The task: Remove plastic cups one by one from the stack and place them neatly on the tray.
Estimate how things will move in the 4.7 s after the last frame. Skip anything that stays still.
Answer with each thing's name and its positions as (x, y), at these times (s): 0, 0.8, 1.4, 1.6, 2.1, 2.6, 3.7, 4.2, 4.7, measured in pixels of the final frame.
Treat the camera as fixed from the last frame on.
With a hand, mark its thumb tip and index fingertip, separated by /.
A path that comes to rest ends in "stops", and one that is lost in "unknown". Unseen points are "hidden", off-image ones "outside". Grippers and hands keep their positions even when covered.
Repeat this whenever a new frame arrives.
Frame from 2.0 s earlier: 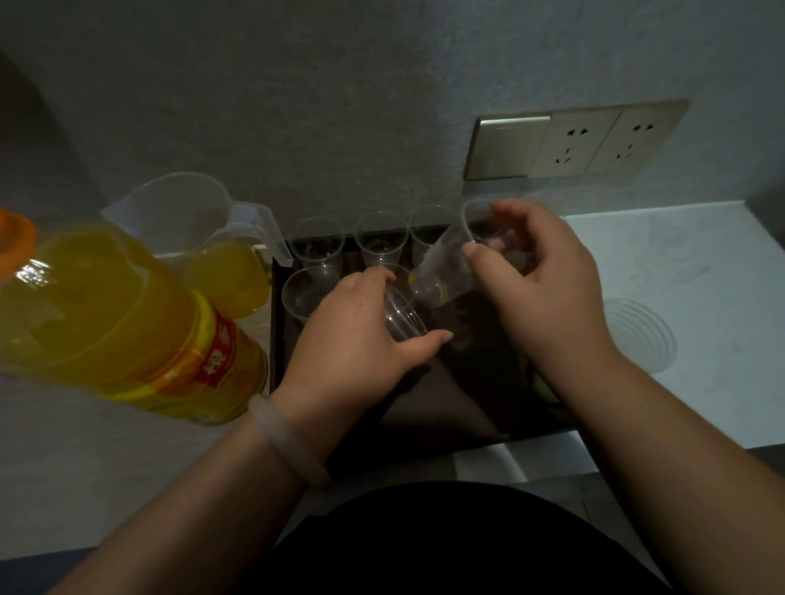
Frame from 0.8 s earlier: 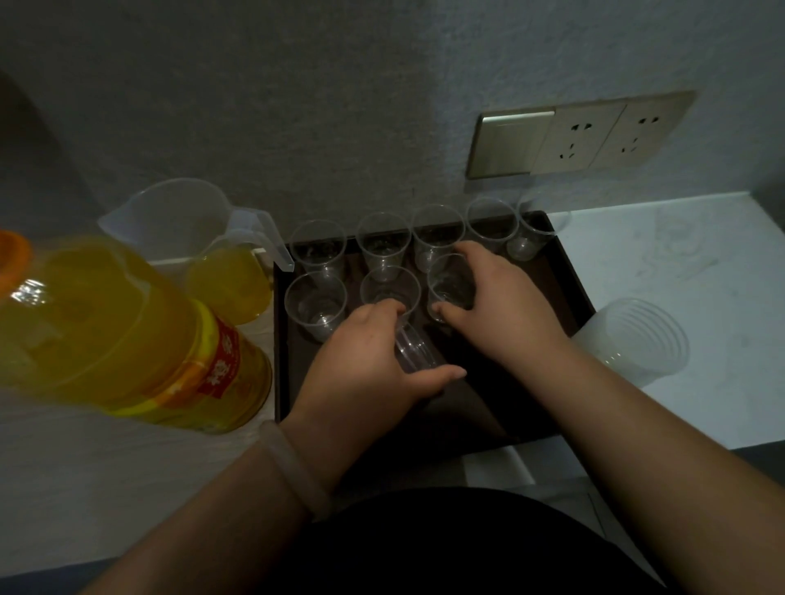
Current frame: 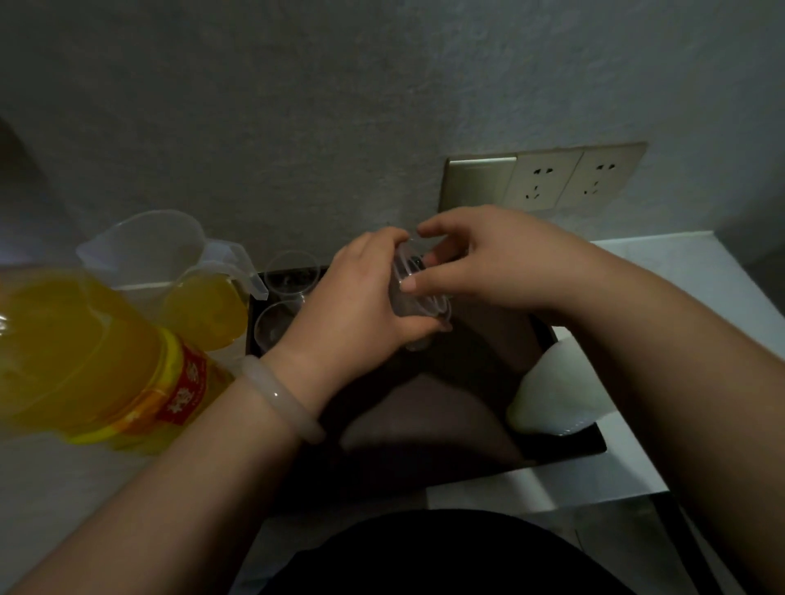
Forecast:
clear plastic cup: (423, 280) (495, 257) (482, 302) stops
clear plastic cup: (402, 292) (424, 283) (436, 288) (439, 282) (429, 279) (430, 281) (563, 224) (554, 279) (538, 294)
left hand: (445, 328)/(410, 230) (454, 302)/(416, 216) (469, 312)/(428, 235) (469, 304)/(430, 228) (463, 299)/(418, 223) (461, 301)/(418, 223) (496, 280)/(475, 243) (490, 312)/(478, 270) (505, 316)/(486, 279)
right hand: (395, 282)/(406, 221) (502, 274)/(474, 211) (498, 322)/(457, 257) (493, 326)/(453, 260) (487, 326)/(446, 264) (485, 333)/(444, 264) (554, 227)/(564, 159) (547, 284)/(549, 232) (527, 304)/(524, 247)

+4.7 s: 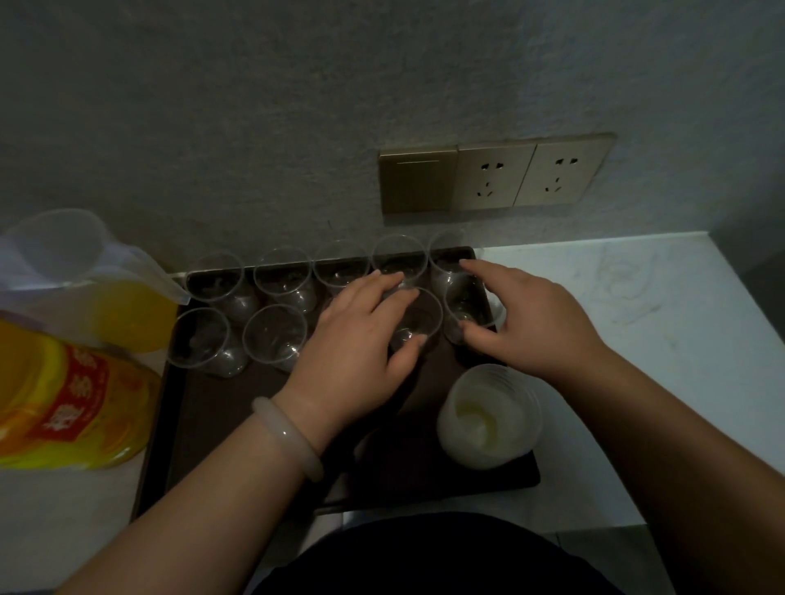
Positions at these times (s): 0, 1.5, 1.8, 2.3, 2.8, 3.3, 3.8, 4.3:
stack of clear plastic cups: (488, 417) (488, 417) (488, 417) (473, 426) (438, 387) (397, 404) (404, 392) (386, 386)
left hand: (421, 336)/(412, 290) (430, 394)/(439, 329) (446, 477)/(425, 355) (477, 491)/(452, 376) (436, 441)/(420, 344) (414, 459)/(405, 334) (411, 441)/(422, 335) (392, 428)/(398, 327)
right hand: (458, 320)/(460, 254) (487, 287)/(471, 239) (406, 441)/(407, 320) (452, 430)/(440, 355) (439, 373)/(429, 322) (382, 400)/(391, 322) (435, 370)/(442, 316) (502, 363)/(517, 295)

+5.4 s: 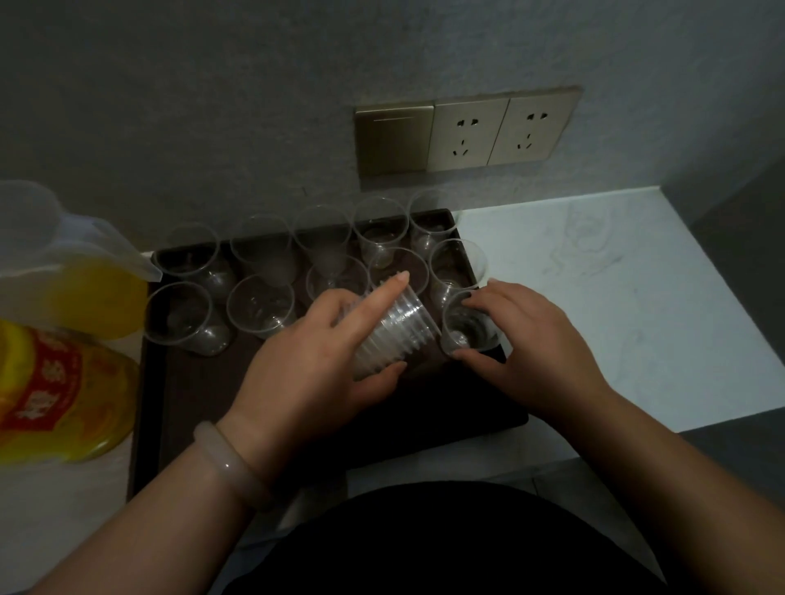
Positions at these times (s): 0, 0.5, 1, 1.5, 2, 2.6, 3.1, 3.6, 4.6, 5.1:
stack of clear plastic cups: (392, 329) (396, 320) (392, 312) (382, 313) (335, 336) (309, 348) (311, 353) (302, 358) (246, 363) (239, 373)
clear plastic cup: hidden hidden hidden (422, 281) (418, 286) (411, 319) (409, 337) (391, 345) stops
clear plastic cup: hidden hidden hidden hidden hidden hidden hidden hidden (267, 307) (275, 353)
left hand: (402, 369)/(399, 267) (406, 364)/(407, 260) (411, 351)/(408, 248) (393, 351)/(388, 250) (343, 373)/(342, 279) (317, 381)/(318, 289) (316, 392)/(322, 296) (304, 403)/(300, 299) (256, 399)/(247, 307) (239, 414)/(236, 316)
right hand: (455, 354)/(465, 304) (463, 318)/(473, 292) (422, 300)/(413, 238) (431, 274)/(436, 217) (431, 309)/(428, 223) (406, 354)/(397, 272) (400, 380)/(395, 300) (319, 348)/(338, 270) (324, 302)/(335, 240) (311, 383)/(315, 293)

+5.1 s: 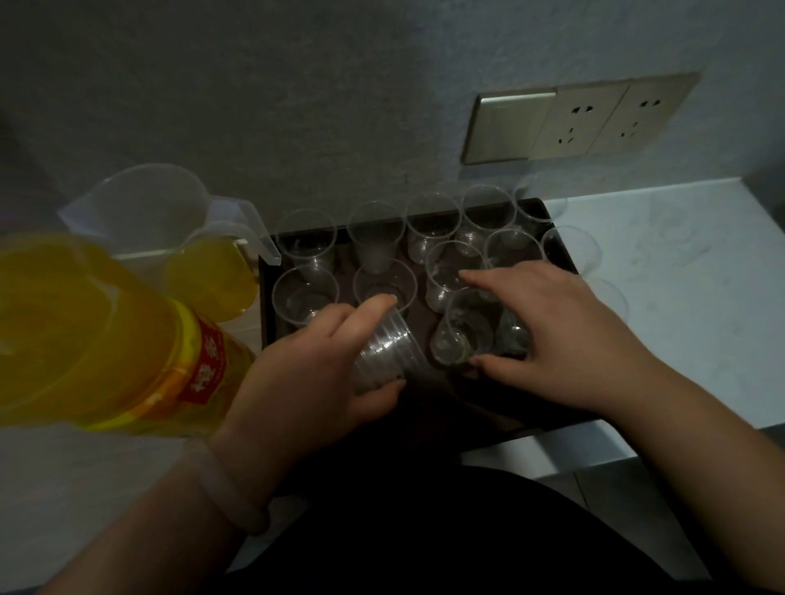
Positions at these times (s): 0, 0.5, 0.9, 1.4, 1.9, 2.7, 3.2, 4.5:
stack of clear plastic cups: (388, 351) (387, 355) (384, 359) (380, 359) (379, 359) (373, 358) (359, 385) (334, 397)
clear plastic cup: (467, 326) (463, 337) (457, 342) (458, 341) (466, 337) (450, 349) stops
clear plastic cup: hidden hidden hidden hidden hidden (406, 335) (407, 318) (392, 361)
left hand: (403, 388)/(388, 295) (402, 396)/(389, 299) (401, 393)/(385, 301) (395, 392)/(379, 303) (396, 395)/(381, 305) (395, 394)/(376, 297) (370, 425)/(363, 336) (350, 420)/(339, 328)
right hand: (473, 360)/(460, 274) (467, 377)/(447, 296) (463, 381)/(447, 298) (457, 377)/(432, 297) (465, 379)/(442, 299) (413, 356)/(394, 291) (416, 338)/(402, 257) (389, 391)/(374, 317)

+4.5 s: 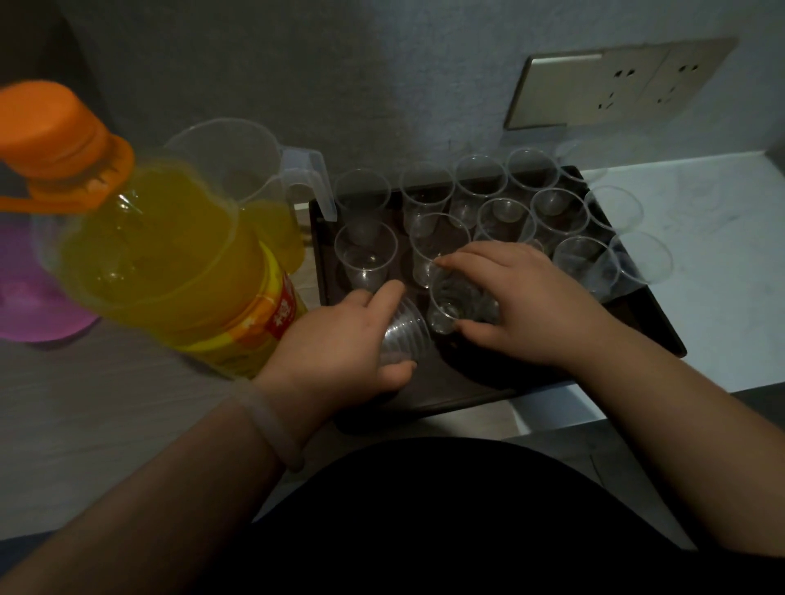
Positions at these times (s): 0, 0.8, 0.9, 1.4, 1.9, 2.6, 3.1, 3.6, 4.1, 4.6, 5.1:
stack of clear plastic cups: (402, 334) (404, 329) (405, 326) (389, 307) (380, 351) (361, 374) (356, 374) (359, 374) (387, 361) (385, 263) (381, 261)
clear plastic cup: hidden hidden hidden (425, 285) (412, 254) (380, 300) (376, 306) (375, 297) stops
left hand: (418, 354)/(405, 270) (427, 352)/(400, 272) (429, 351)/(403, 272) (418, 337)/(392, 267) (403, 374)/(386, 299) (384, 395)/(360, 332) (378, 390)/(352, 326) (379, 401)/(355, 330) (420, 391)/(381, 317) (418, 297)/(387, 193) (422, 276)/(371, 188)
right hand: (455, 327)/(437, 260) (430, 324)/(417, 249) (417, 333)/(403, 245) (441, 312)/(407, 245) (417, 278)/(396, 199) (383, 338)/(346, 263) (383, 344)/(338, 271) (427, 242)/(423, 195) (454, 230)/(448, 208) (406, 267)/(384, 220) (504, 169)/(492, 131)

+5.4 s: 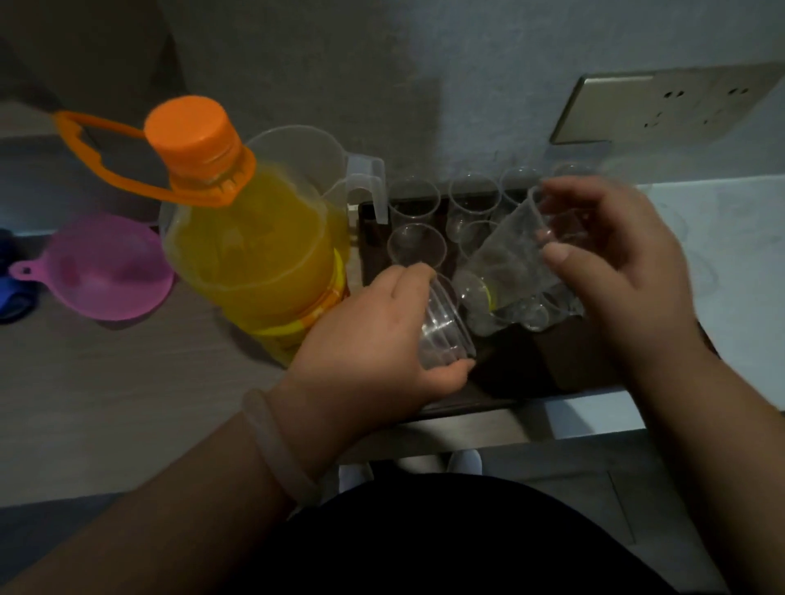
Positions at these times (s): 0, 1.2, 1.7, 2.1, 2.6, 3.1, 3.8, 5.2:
stack of clear plastic cups: (442, 326) (378, 385) (372, 388) (365, 399) (359, 386) (407, 376) (436, 342) (514, 294)
clear plastic cup: (515, 260) (423, 368) (416, 363) (399, 376) hidden hidden hidden hidden
clear plastic cup: hidden hidden hidden hidden (384, 376) (425, 371) (522, 350) (531, 357)
left hand: (484, 356)/(450, 262) (385, 427)/(365, 355) (385, 424)/(365, 346) (390, 429)/(362, 347) (377, 424)/(360, 344) (427, 408)/(405, 327) (468, 366)/(431, 280) (531, 334)/(516, 243)
right hand: (549, 240)/(542, 185) (404, 401)/(415, 325) (400, 393)/(420, 316) (367, 423)/(373, 335) (393, 398)/(387, 325) (425, 388)/(415, 321) (510, 365)/(519, 290) (530, 298)/(520, 231)

